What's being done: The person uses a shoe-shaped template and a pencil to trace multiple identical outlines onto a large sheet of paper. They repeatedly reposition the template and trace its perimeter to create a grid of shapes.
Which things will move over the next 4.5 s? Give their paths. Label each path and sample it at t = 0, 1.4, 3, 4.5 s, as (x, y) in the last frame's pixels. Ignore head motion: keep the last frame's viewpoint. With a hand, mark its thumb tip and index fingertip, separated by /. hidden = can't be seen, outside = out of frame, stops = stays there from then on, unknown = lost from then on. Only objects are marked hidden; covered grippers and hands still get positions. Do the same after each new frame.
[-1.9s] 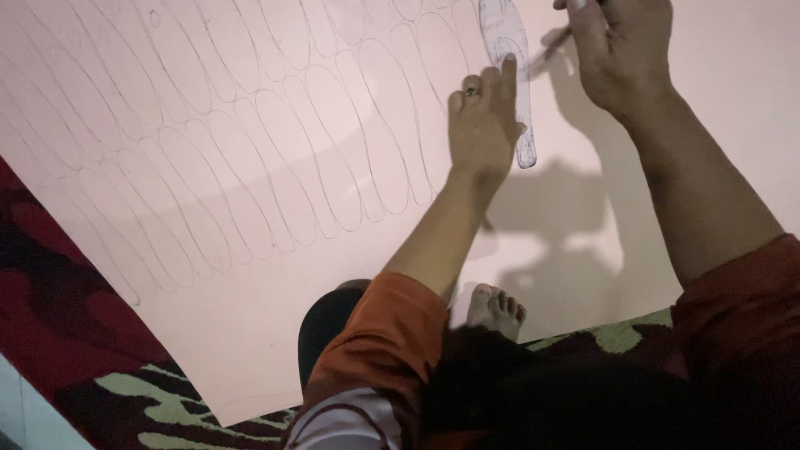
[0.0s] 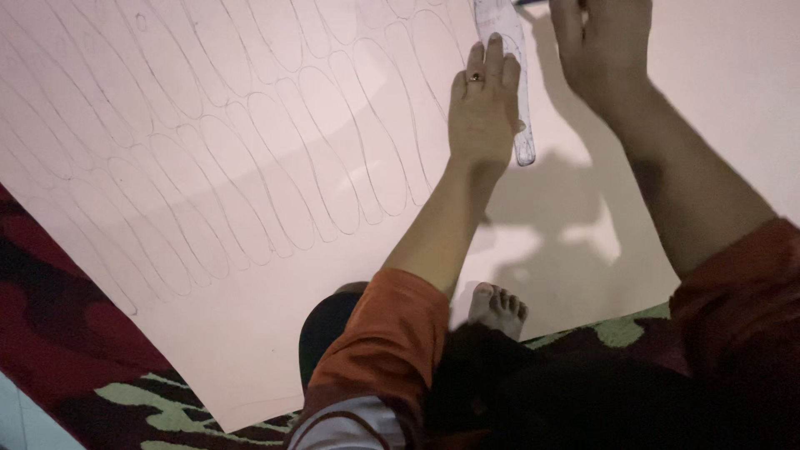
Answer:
pale shoe-shaped template: (515, 69) (516, 84) (612, 63) (517, 86)
dark pencil: (535, 3) (553, 132) hidden (587, 78)
left hand: (513, 117)/(505, 56) (494, 82)/(504, 60) (462, 99)/(470, 66) (444, 122)/(444, 80)
right hand: outside/(563, 12) (542, 126)/(548, 131) (627, 85)/(633, 77) (545, 92)/(561, 29)

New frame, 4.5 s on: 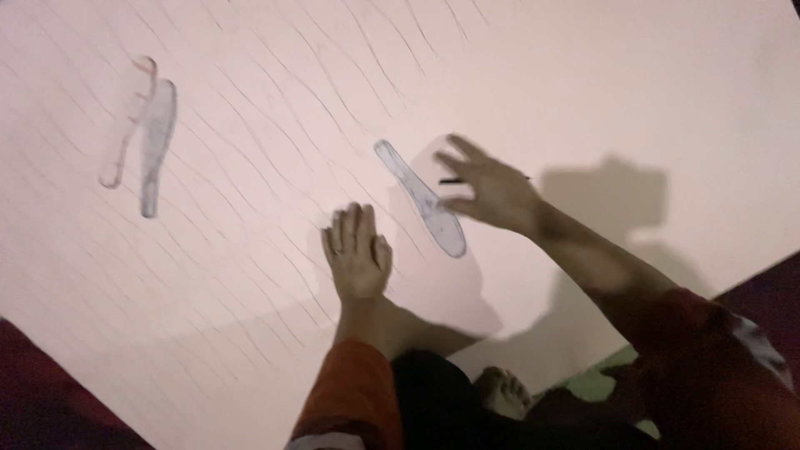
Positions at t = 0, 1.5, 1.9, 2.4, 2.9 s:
dark pencil: (475, 180) (481, 8) (490, 27) (493, 19) (481, 5)
left hand: (377, 238)/(367, 208) (426, 109)/(392, 73) (429, 103)/(396, 69) (438, 116)/(405, 77) (425, 91)/(388, 52)
right hand: (446, 198)/(441, 152) (454, 61)/(451, 13) (468, 64)/(465, 19) (469, 62)/(468, 19) (455, 39)/outside

